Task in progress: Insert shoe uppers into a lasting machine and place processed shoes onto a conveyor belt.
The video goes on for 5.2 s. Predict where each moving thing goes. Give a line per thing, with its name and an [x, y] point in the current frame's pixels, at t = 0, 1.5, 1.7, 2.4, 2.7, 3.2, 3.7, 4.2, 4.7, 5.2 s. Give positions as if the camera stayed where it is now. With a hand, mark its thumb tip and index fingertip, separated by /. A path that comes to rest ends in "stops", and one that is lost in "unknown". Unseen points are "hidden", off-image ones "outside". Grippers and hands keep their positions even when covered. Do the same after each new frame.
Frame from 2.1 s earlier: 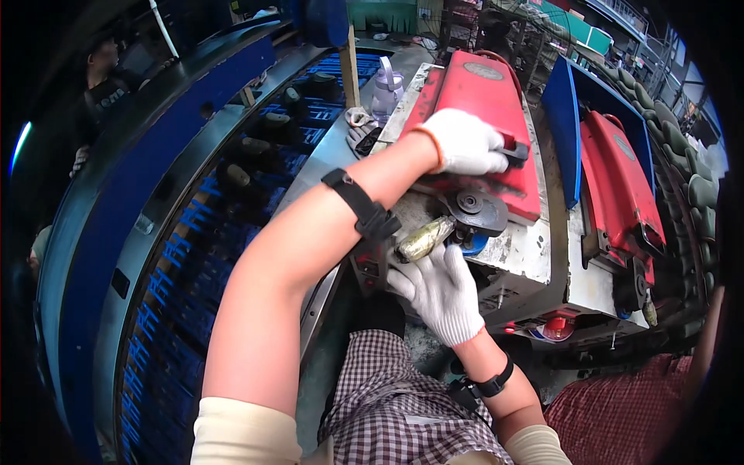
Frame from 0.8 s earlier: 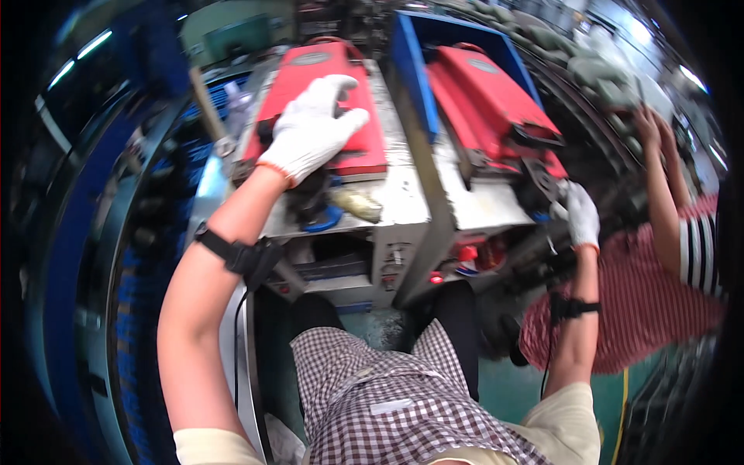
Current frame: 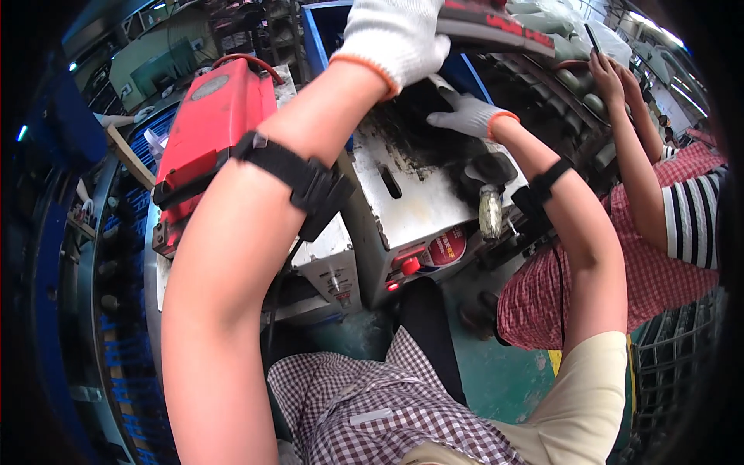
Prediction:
red press lid with black handle: [488, 26] [406, 19] [406, 19] [406, 19] [406, 19] [406, 19] [406, 19] [406, 19] [438, 17] [448, 14]
black shoe on a last: [428, 114] [129, 337] hidden hidden hidden hidden hidden hidden hidden hidden
black shoe on a last: hidden hidden hidden hidden hidden [129, 421] [193, 294] [416, 147] [430, 96] [418, 102]
left hand: [440, 37]/[426, 11] [113, 321]/[119, 320] [111, 337]/[111, 332] [103, 401]/[109, 396] [129, 450]/[130, 441] [147, 453]/[152, 436] [221, 410]/[194, 326] [328, 182]/[241, 69] outside outside
right hand: [430, 114]/[441, 89] [244, 242]/[227, 220] [228, 253]/[220, 231] [232, 250]/[230, 224] [227, 251]/[230, 231] [234, 246]/[231, 224] [251, 405]/[236, 272] [453, 126]/[408, 109] [430, 82]/[435, 64] [415, 105]/[421, 84]

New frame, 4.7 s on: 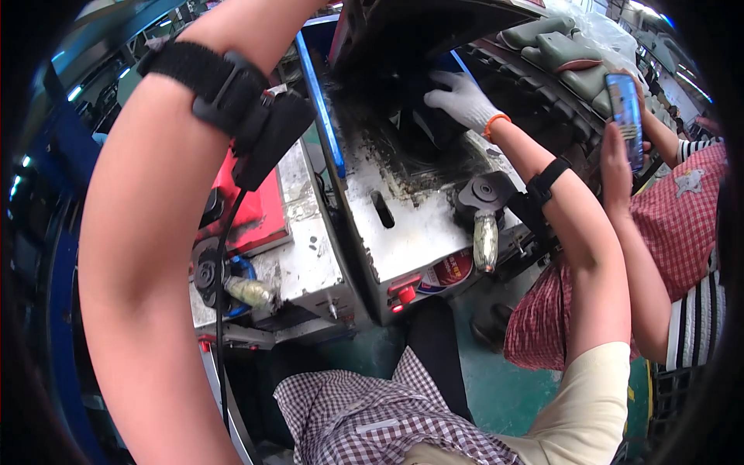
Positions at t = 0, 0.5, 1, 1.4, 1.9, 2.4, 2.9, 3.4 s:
red press lid with black handle: [424, 26] [439, 20] [437, 95] [414, 96] stops
locking lever with tape-wrapped handle: [486, 241] [486, 241] [478, 247] [515, 221] [525, 208] stops
black shoe on a last: [428, 110] [415, 118] hidden hidden hidden hidden hidden hidden
left hand: outside outside [442, 110]/[462, 67] [433, 168]/[457, 129] [394, 194]/[399, 142] [234, 221]/[222, 214] [242, 210]/[228, 202] [244, 209]/[225, 196]
right hand: [425, 97]/[431, 75] [411, 123]/[418, 98] [459, 274]/[449, 243] [519, 226]/[515, 214] [434, 228]/[424, 209] [243, 285]/[226, 246] [242, 284]/[229, 245] [242, 284]/[232, 246]

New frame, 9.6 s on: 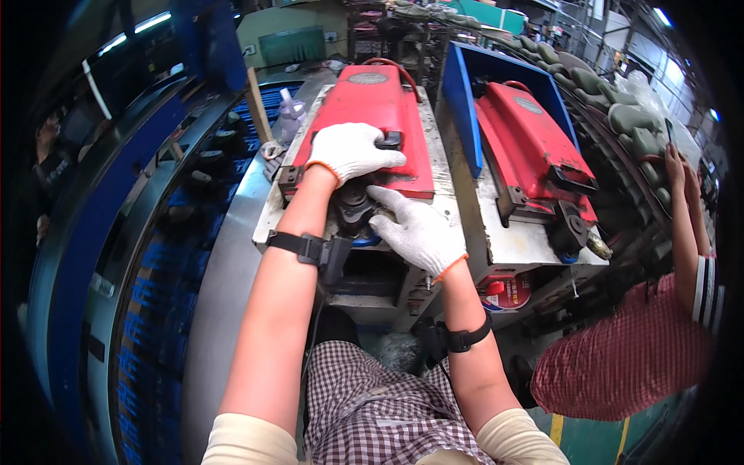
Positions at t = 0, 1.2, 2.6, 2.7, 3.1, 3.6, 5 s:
red press lid with black handle: [364, 120] [373, 116] [347, 30] stops
black shoe on a last: hidden hidden [257, 189] [237, 205] [170, 244] [187, 227] hidden
black shoe on a last: hidden hidden [125, 348] [125, 348] [125, 348] [132, 355] [340, 139]
left hand: [402, 161]/[373, 151] [377, 143]/[362, 133] [218, 194]/[237, 176] [208, 210]/[219, 196] [178, 227]/[172, 237] [130, 318]/[129, 350] [282, 132]/[254, 97]
right hand: [376, 217]/[376, 189] [301, 252]/[311, 209] [283, 173]/[283, 157] [301, 185]/[297, 158] [420, 211]/[423, 183] [427, 205]/[432, 175] [357, 103]/[347, 113]

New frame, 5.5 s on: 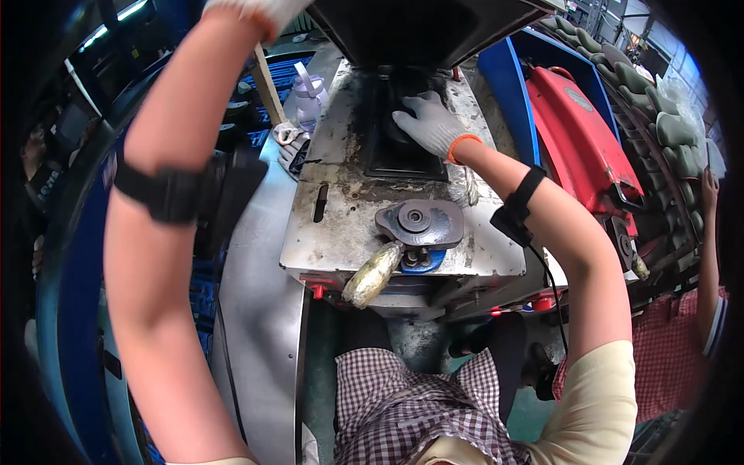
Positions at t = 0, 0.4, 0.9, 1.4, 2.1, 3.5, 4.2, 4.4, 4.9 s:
red press lid with black handle: [418, 23] [419, 20] [409, 107] [404, 106] [421, 105] [399, 109] stops
red press lid with black handle: [584, 145] [584, 145] [584, 145] [584, 145] [584, 145] [667, 95] [572, 87] stops
locking lever with tape-wrapped handle: [373, 274] [373, 274] [367, 272] [370, 286] [454, 241] hidden hidden hidden hidden
locking lever with tape-wrapped handle: [639, 267] [639, 267] [639, 267] [639, 267] [638, 258] [622, 290] stops
black shoe on a last: hidden hidden hidden hidden hidden [592, 159] [340, 332] [200, 307] [173, 262]
left hand: outside outside [450, 166]/[421, 168] [444, 166]/[420, 154] [464, 151]/[446, 128] [652, 94]/[666, 60] [343, 292]/[376, 242] [223, 300]/[223, 281] [184, 240]/[182, 250]
right hand: [395, 114]/[407, 102] [460, 124]/[451, 111] [385, 278]/[344, 267] [386, 248]/[364, 255] [643, 245]/[640, 240] [597, 147]/[591, 145] [469, 312]/[440, 238] [433, 246]/[418, 201] [447, 236]/[433, 208]

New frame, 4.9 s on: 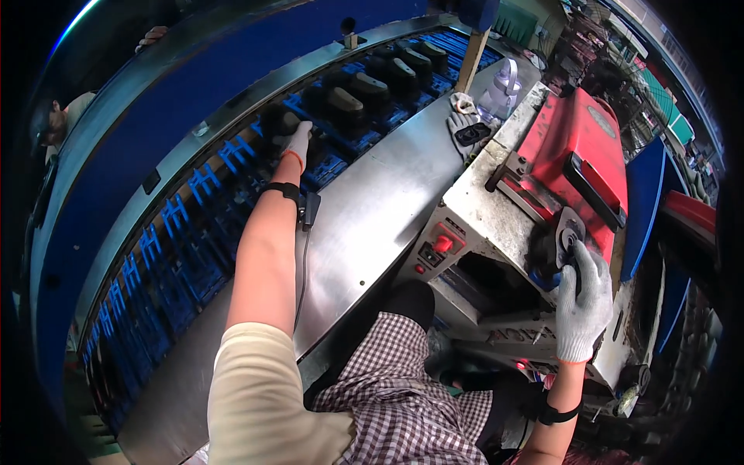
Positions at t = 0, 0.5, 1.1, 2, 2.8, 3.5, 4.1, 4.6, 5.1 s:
red press lid with black handle: [688, 227] [688, 227] [688, 227] [688, 227] [688, 227] [688, 227] [688, 227] [708, 255] [698, 307]
black shoe on a last: hidden hidden hidden hidden [160, 229] [292, 190] [665, 328] [647, 289] [667, 315]
left hand: [313, 121]/[300, 128] [370, 191]/[353, 161] [376, 237]/[376, 212] [373, 237]/[375, 217] [165, 202]/[147, 236] [250, 233]/[292, 179] unknown
right hand: [574, 270]/[583, 243] [571, 269]/[582, 239] [562, 269]/[576, 233] [561, 266]/[578, 232] [571, 266]/[583, 231] [559, 308]/[592, 271] [674, 335]/[668, 307] [636, 281]/[649, 261] [643, 360]/[659, 338]

